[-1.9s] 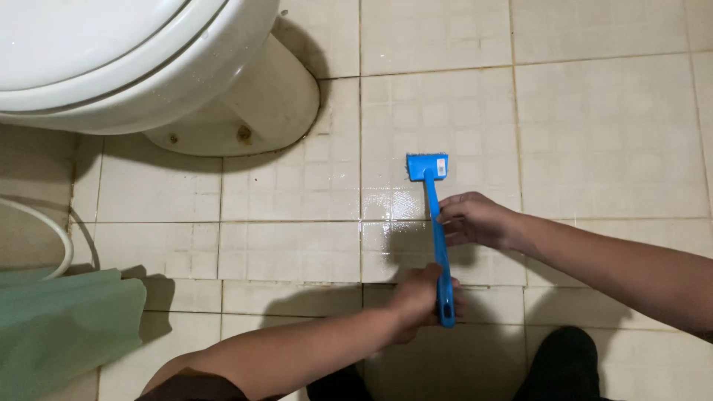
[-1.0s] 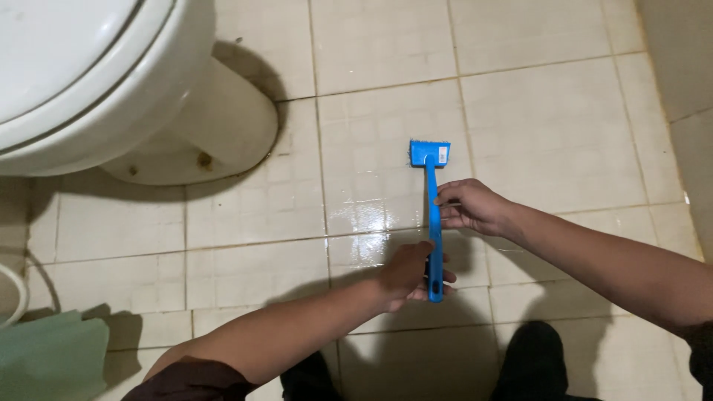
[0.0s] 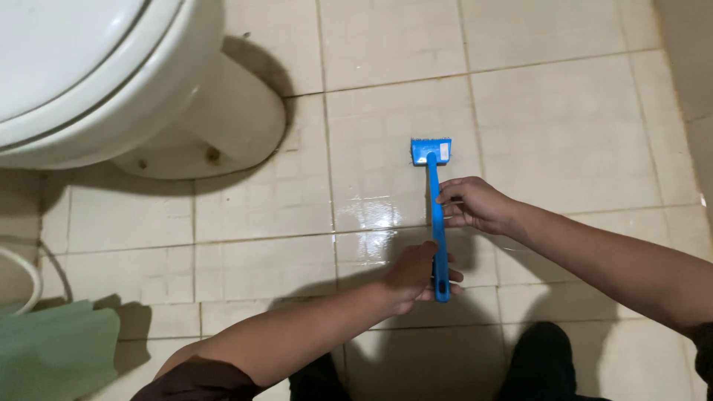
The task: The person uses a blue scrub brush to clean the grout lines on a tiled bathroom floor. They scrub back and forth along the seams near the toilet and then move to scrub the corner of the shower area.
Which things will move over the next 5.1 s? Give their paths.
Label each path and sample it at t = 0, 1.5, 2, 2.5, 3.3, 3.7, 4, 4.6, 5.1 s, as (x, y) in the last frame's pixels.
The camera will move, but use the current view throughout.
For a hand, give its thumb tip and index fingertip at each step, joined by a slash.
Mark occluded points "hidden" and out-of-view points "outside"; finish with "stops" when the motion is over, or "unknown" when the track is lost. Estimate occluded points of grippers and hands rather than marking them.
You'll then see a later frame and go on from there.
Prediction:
blue long-handled scrub brush: (437, 208) (442, 207) (460, 203) (427, 207) (392, 210) (424, 204) (453, 205) (448, 203) (407, 210)
left hand: (435, 243)/(452, 261) (439, 237)/(460, 257) (456, 233)/(474, 255) (424, 237)/(444, 257) (395, 243)/(416, 259) (423, 235)/(443, 254) (448, 236)/(468, 258) (445, 235)/(464, 256) (408, 241)/(428, 259)
right hand: (440, 198)/(434, 196) (447, 195)/(440, 193) (463, 189)/(457, 189) (429, 194)/(424, 194) (394, 198)/(387, 196) (428, 193)/(420, 191) (457, 194)/(449, 193) (451, 191)/(443, 191) (409, 199)/(401, 196)

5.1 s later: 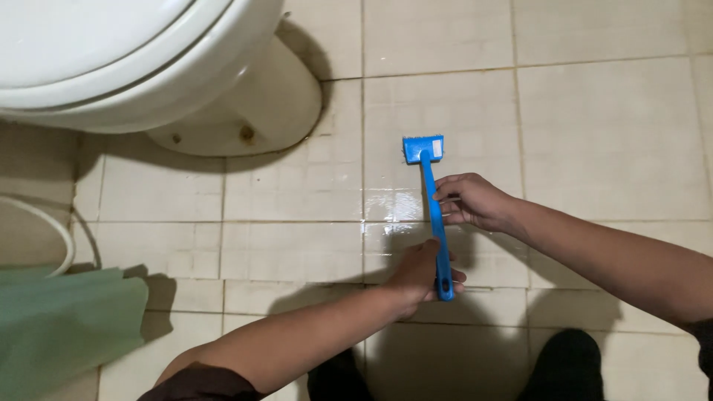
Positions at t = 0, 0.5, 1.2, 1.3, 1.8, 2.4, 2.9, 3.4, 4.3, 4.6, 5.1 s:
blue long-handled scrub brush: (435, 206) (400, 209) (429, 202) (443, 201) (495, 199) (472, 200) (416, 204) (404, 226) (400, 187) (402, 208) (398, 196)
left hand: (433, 238)/(452, 258) (403, 245)/(423, 259) (428, 236)/(446, 255) (440, 235)/(458, 255) (489, 234)/(503, 257) (466, 236)/(483, 258) (416, 241)/(436, 258) (405, 258)/(430, 279) (398, 217)/(422, 240) (402, 240)/(426, 260) (396, 225)/(420, 247)
right hand: (438, 194)/(429, 191) (402, 198)/(393, 195) (434, 192)/(425, 189) (448, 190)/(440, 187) (501, 189)/(493, 187) (476, 190)/(468, 187) (420, 195)/(413, 194) (405, 217)/(395, 216) (404, 177)/(396, 176) (405, 197)/(395, 196) (401, 185)/(394, 182)

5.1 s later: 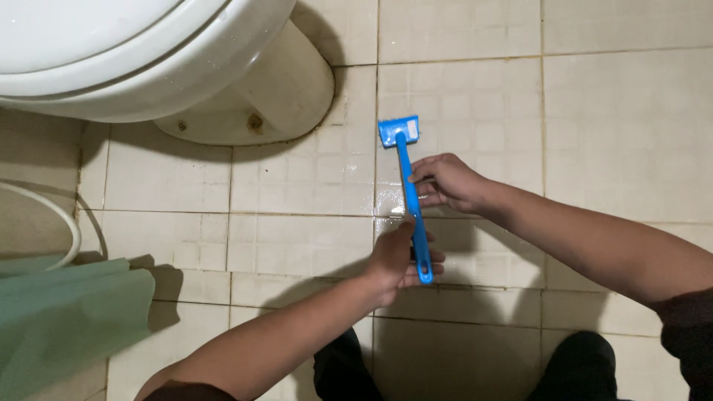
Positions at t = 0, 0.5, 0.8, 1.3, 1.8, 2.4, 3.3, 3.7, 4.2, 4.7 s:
blue long-handled scrub brush: (410, 187) (423, 172) (470, 171) (504, 169) (440, 182) (401, 179) (406, 201) (405, 178) (437, 161) (528, 156)
left hand: (407, 217)/(431, 241) (419, 201)/(438, 228) (462, 201)/(476, 231) (495, 197)/(506, 228) (443, 217)/(454, 235) (405, 217)/(422, 231) (415, 231)/(434, 249) (409, 212)/(428, 229) (437, 194)/(452, 216) (526, 184)/(532, 214)
right hand: (413, 176)/(405, 173) (428, 162)/(420, 161) (476, 161)/(470, 159) (509, 158)/(504, 158) (444, 169)/(435, 167) (405, 169)/(398, 167) (409, 187)/(401, 186) (408, 165)/(402, 162) (442, 151)/(434, 149) (537, 143)/(528, 138)

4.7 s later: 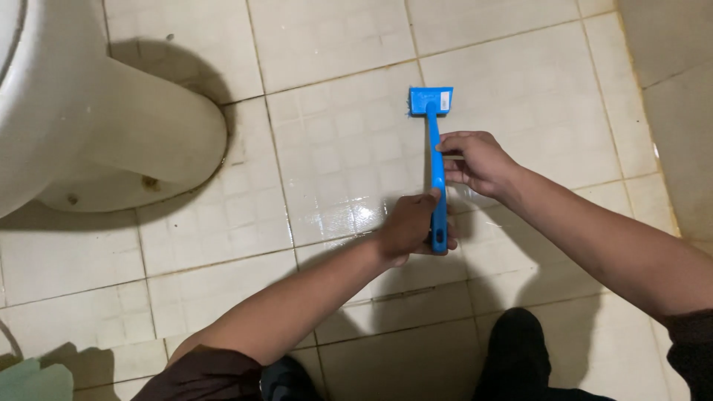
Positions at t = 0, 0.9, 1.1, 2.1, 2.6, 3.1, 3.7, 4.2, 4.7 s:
blue long-handled scrub brush: (437, 159) (329, 198) (321, 213) (317, 195) (302, 201) (301, 202) (334, 243) (368, 223) (408, 212)
left hand: (437, 188)/(450, 215) (342, 232)/(364, 241) (333, 245)/(360, 254) (321, 222)/(351, 238) (303, 225)/(336, 240) (302, 225)/(338, 239) (359, 287)/(374, 286) (384, 268)/(396, 272) (412, 258)/(421, 266)
right hand: (443, 145)/(436, 142) (330, 185)/(323, 184) (321, 200)/(315, 200) (317, 179)/(310, 180) (302, 184)/(299, 185) (302, 184)/(295, 185) (334, 232)/(327, 232) (368, 211)/(362, 213) (408, 197)/(418, 203)

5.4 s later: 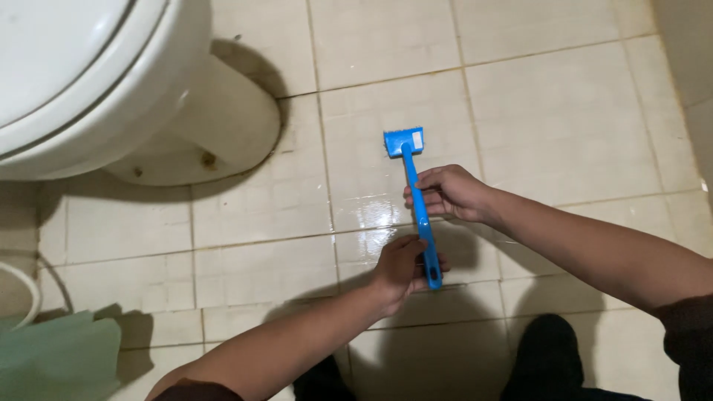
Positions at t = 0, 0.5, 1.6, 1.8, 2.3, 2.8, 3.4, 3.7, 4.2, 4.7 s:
blue long-handled scrub brush: (418, 197) (387, 207) (461, 198) (433, 202) (372, 212) (411, 207) (484, 200) (462, 208) (397, 201) (402, 156)
left hand: (422, 241)/(433, 247) (391, 247)/(404, 255) (462, 239)/(476, 243) (436, 243)/(452, 246) (380, 250)/(398, 250) (413, 245)/(429, 248) (483, 238)/(498, 245) (463, 240)/(481, 256) (400, 234)/(420, 245) (400, 184)/(419, 196)
right hand: (420, 182)/(410, 185) (389, 190)/(379, 194) (464, 174)/(451, 182) (433, 178)/(424, 186) (370, 188)/(367, 195) (411, 183)/(406, 189) (486, 174)/(481, 181) (464, 184)/(461, 189) (396, 177)/(393, 183) (403, 133)/(401, 140)

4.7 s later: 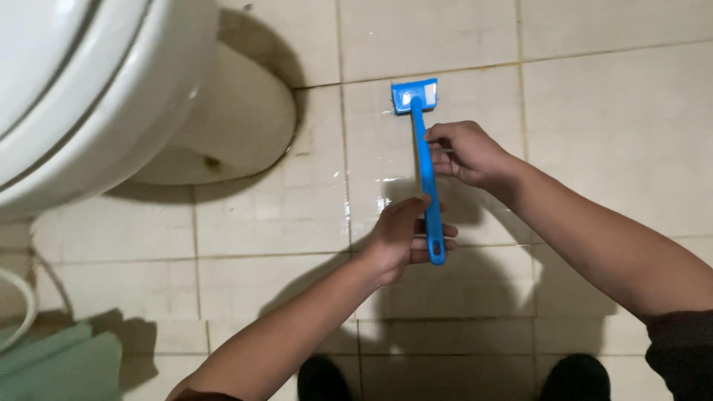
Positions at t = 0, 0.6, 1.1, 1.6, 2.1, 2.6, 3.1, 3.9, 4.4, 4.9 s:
blue long-handled scrub brush: (426, 160) (473, 159) (340, 239) (365, 313) (382, 367) (328, 316) (360, 345) (362, 348) (329, 321) (359, 342)
left hand: (423, 196)/(442, 210) (468, 193)/(486, 209) (347, 282)/(374, 281) (383, 358)/(407, 355) outside/(420, 399) (346, 347)/(367, 342) (385, 375)/(404, 368) (386, 379)/(409, 371) (350, 349)/(372, 341) (385, 371)/(406, 365)
right hand: (429, 132)/(425, 140) (479, 131)/(472, 139) (336, 213)/(334, 217) (354, 283)/(354, 284) (365, 343)/(374, 354) (308, 291)/(315, 296) (337, 321)/(346, 329) (339, 324)/(343, 332) (307, 300)/(314, 306) (339, 321)/(345, 328)

